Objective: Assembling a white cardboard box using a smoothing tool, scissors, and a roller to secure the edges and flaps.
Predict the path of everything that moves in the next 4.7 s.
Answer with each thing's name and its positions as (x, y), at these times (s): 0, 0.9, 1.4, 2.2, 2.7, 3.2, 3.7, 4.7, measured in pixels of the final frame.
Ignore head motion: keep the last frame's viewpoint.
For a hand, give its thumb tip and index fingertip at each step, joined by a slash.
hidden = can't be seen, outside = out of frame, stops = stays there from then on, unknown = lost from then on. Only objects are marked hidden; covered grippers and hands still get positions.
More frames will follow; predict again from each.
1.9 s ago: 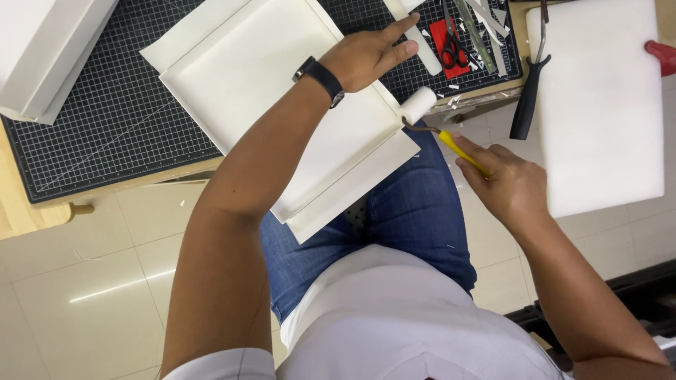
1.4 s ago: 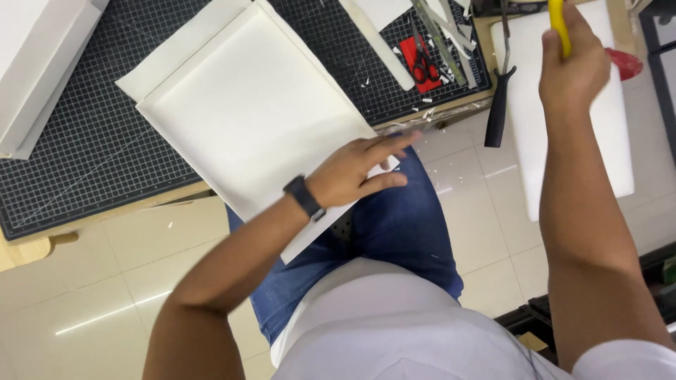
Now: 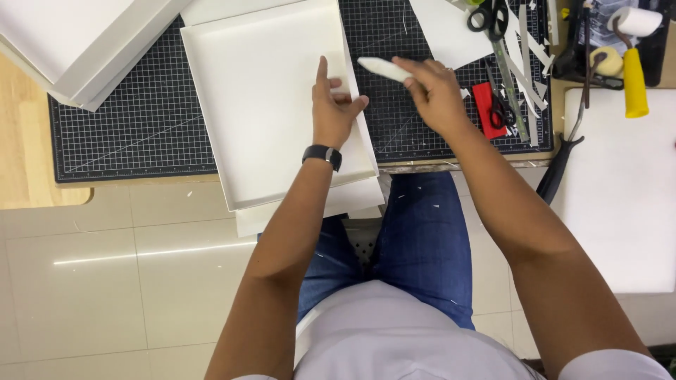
white cardboard box tray with flaps: (279, 106) (276, 100) (278, 101) (333, 69) (339, 55) (339, 55) (337, 48) (336, 68)
white bone folder smoothing tool: (407, 77) (410, 136) (416, 173) (473, 118) (484, 135) stops
left hand: (365, 97)/(320, 58) (353, 90)/(320, 64) (367, 107)/(329, 64) (348, 139)/(353, 83) outside outside (394, 133)/(394, 124) (394, 132)/(388, 136)
right hand: (409, 78)/(399, 57) (409, 137)/(392, 119) (411, 173)/(394, 156) (481, 120)/(483, 100) (468, 7)/outside outside outside (432, 131)/(413, 129)

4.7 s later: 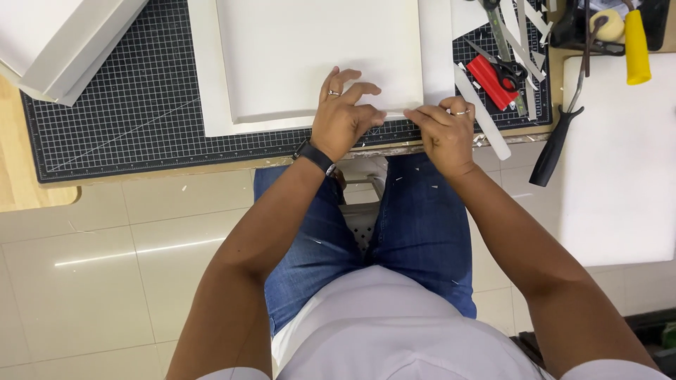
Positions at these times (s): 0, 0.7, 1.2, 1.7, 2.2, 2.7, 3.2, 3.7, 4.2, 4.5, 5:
left hand: (386, 116)/(381, 121) (383, 126)/(377, 120) (356, 124)/(353, 124) (339, 123)/(333, 129) (339, 123)/(333, 128) (338, 123)/(328, 131) (322, 123)/(314, 130) (301, 130)/(290, 131) (273, 129)/(265, 135) (265, 129)/(258, 131) (256, 128)/(245, 126)
right hand: (426, 113)/(406, 112) (403, 117)/(388, 118) (369, 119)/(362, 122) (388, 137)/(389, 113) (390, 106)/(394, 110) (339, 124)/(333, 120) (322, 126)/(315, 127) (301, 127)/(302, 130) (285, 127)/(285, 128) (263, 132)/(266, 132) (259, 130)/(260, 130)

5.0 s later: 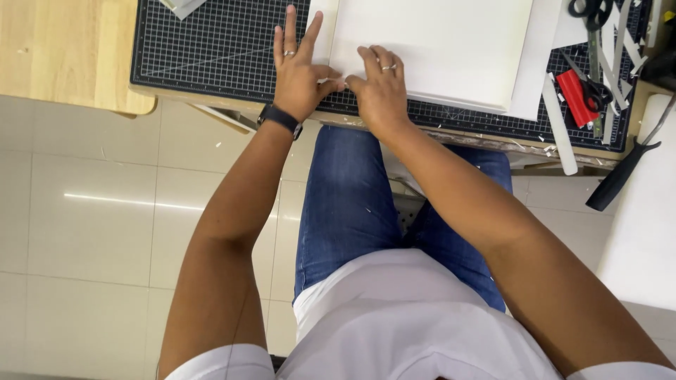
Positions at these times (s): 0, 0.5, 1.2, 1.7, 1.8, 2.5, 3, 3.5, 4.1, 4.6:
white cardboard box tray with flaps: (428, 35) (429, 30) (423, 23) (401, 30) (396, 34) (388, 52) (386, 51) (388, 44) (388, 40) (388, 38)
white bone folder smoothing tool: (559, 125) (559, 125) (559, 125) (560, 107) (573, 102) (405, 169) (429, 139) (554, 29) (546, 42) (503, 49)
left hand: (349, 82)/(338, 78) (344, 81)/(331, 79) (348, 95)/(327, 91) (371, 149)/(366, 137) (378, 157)/(373, 135) (377, 91)/(388, 68) (375, 92)/(388, 68) (374, 92)/(386, 68) (374, 93)/(385, 69) (375, 94)/(382, 64)
right hand: (350, 85)/(351, 85) (438, 107)/(445, 87) (500, 100)/(507, 104) (553, 129)/(570, 123) (565, 123)/(576, 120) (432, 182)/(410, 156) (438, 152)/(430, 128) (544, 62)/(563, 27) (504, 73)/(537, 44) (480, 74)/(519, 46)

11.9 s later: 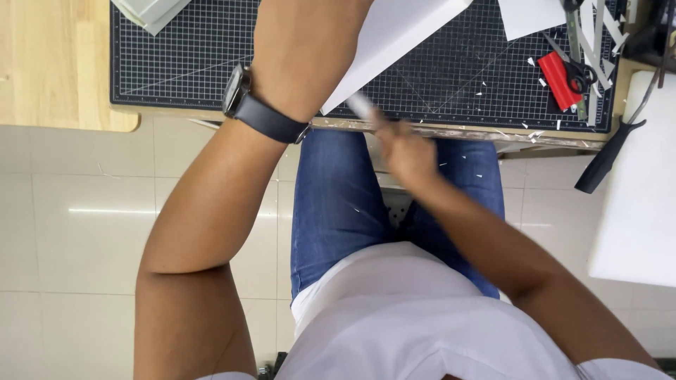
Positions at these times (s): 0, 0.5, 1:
white bone folder smoothing tool: (372, 116) (417, 80) (446, 52)
right hand: (386, 130)/(383, 108) (416, 97)/(417, 69) (437, 77)/(444, 57)

